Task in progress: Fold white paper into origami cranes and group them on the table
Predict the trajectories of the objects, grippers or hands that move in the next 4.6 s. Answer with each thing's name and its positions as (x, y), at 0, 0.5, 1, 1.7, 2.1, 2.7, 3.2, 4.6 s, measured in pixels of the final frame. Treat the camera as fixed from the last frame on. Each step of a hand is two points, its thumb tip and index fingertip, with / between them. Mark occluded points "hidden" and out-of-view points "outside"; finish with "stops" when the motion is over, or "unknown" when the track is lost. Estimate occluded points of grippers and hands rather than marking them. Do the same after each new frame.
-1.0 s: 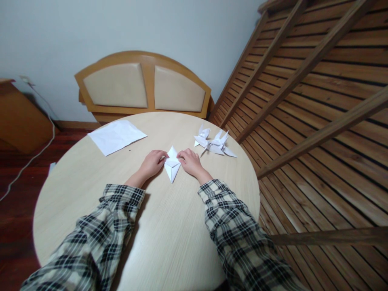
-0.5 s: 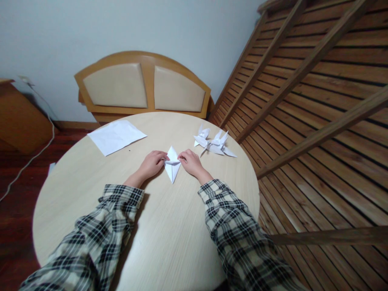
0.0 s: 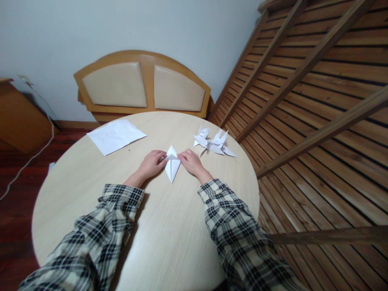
left hand: (168, 160)/(168, 160) (166, 160)/(167, 158) (165, 160)/(169, 157) (166, 160)/(171, 157) (166, 160)/(171, 157) (167, 159)/(170, 157) (173, 163)/(171, 157) (168, 171)/(171, 164)

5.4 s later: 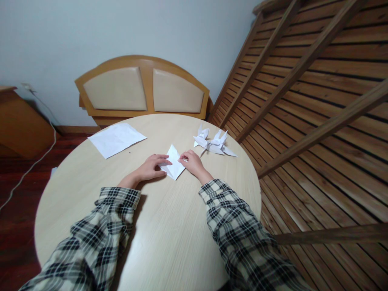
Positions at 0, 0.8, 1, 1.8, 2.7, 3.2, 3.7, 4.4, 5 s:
left hand: (165, 173)/(171, 165) (165, 164)/(171, 160) (165, 161)/(169, 158) (162, 160)/(166, 155) (163, 153)/(166, 158) unknown
right hand: (179, 161)/(180, 160) (181, 153)/(179, 160) (180, 152)/(179, 159) (181, 159)/(182, 162) (182, 158)/(181, 160) (181, 158)/(180, 160) (180, 160)/(178, 160) (179, 160)/(180, 163) (177, 159)/(181, 166)

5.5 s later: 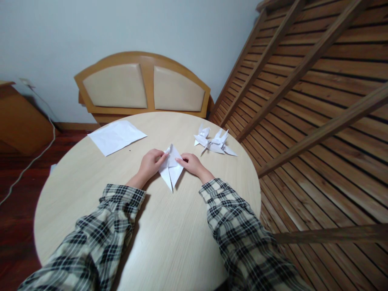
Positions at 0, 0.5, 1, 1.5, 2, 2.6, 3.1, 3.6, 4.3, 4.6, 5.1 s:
left hand: (166, 155)/(164, 160) (163, 152)/(165, 151) (165, 152)/(167, 153) (166, 151)/(166, 155) (164, 149)/(166, 149) (168, 160)/(163, 163) (168, 160)/(163, 158) (168, 160)/(163, 158) (168, 160)/(163, 158) (168, 160)/(164, 157) (167, 161)/(166, 154)
right hand: (175, 159)/(181, 166) (175, 160)/(181, 166) (173, 162)/(179, 168) (171, 163)/(177, 169) (171, 163)/(177, 169) (177, 159)/(177, 162) (181, 157)/(174, 157) (178, 159)/(173, 160) stops

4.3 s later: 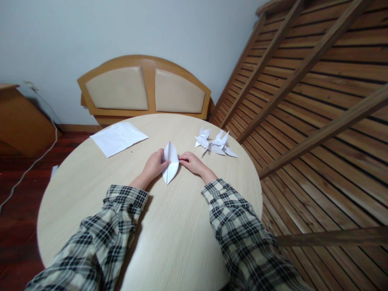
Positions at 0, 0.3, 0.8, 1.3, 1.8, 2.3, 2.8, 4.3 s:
partly folded white origami paper: (170, 163) (170, 163) (169, 164) (170, 164) (171, 167) (171, 172) stops
left hand: (169, 162)/(165, 159) (169, 162)/(165, 159) (168, 162)/(167, 155) (169, 159)/(168, 154) (172, 165)/(171, 159) (173, 168)/(173, 163) (173, 169)/(173, 166) (173, 171)/(175, 166)

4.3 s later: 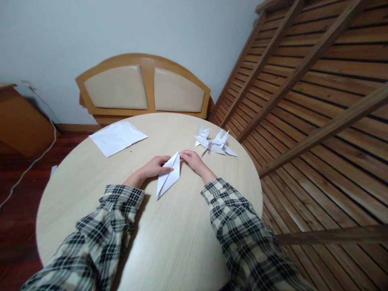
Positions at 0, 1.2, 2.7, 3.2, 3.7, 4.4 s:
partly folded white origami paper: (169, 174) (168, 163) stops
left hand: (173, 170)/(175, 166) (169, 158)/(164, 160) (165, 159)/(166, 152) (166, 160)/(166, 153) (166, 161)/(166, 153) (164, 157)/(163, 156)
right hand: (178, 154)/(177, 157) (173, 163)/(175, 160) (170, 172)/(171, 160) (170, 170)/(172, 160) (171, 169)/(172, 160) (173, 163)/(175, 159)

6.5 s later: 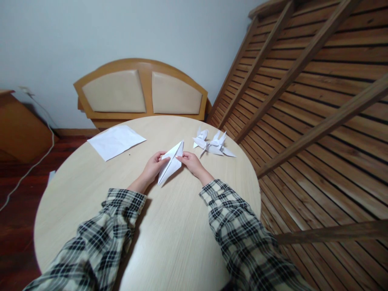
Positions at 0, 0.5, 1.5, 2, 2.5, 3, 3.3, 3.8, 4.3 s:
partly folded white origami paper: (171, 162) (170, 167) (170, 173) (176, 165) (176, 164) (173, 158) (168, 162) (169, 165) (172, 165)
left hand: (170, 159)/(169, 155) (172, 157)/(171, 162) (174, 163)/(174, 166) (173, 159)/(172, 164) (172, 158)/(170, 164) (161, 163)/(161, 165) (150, 160)/(154, 158) (148, 162)/(149, 159) (166, 170)/(168, 168)
right hand: (175, 158)/(177, 159) (172, 163)/(172, 162) (181, 149)/(184, 160) (191, 144)/(190, 153) (192, 144)/(189, 153) (193, 144)/(191, 155) (186, 157)/(191, 165) (186, 160)/(190, 166) (188, 161)/(192, 163)

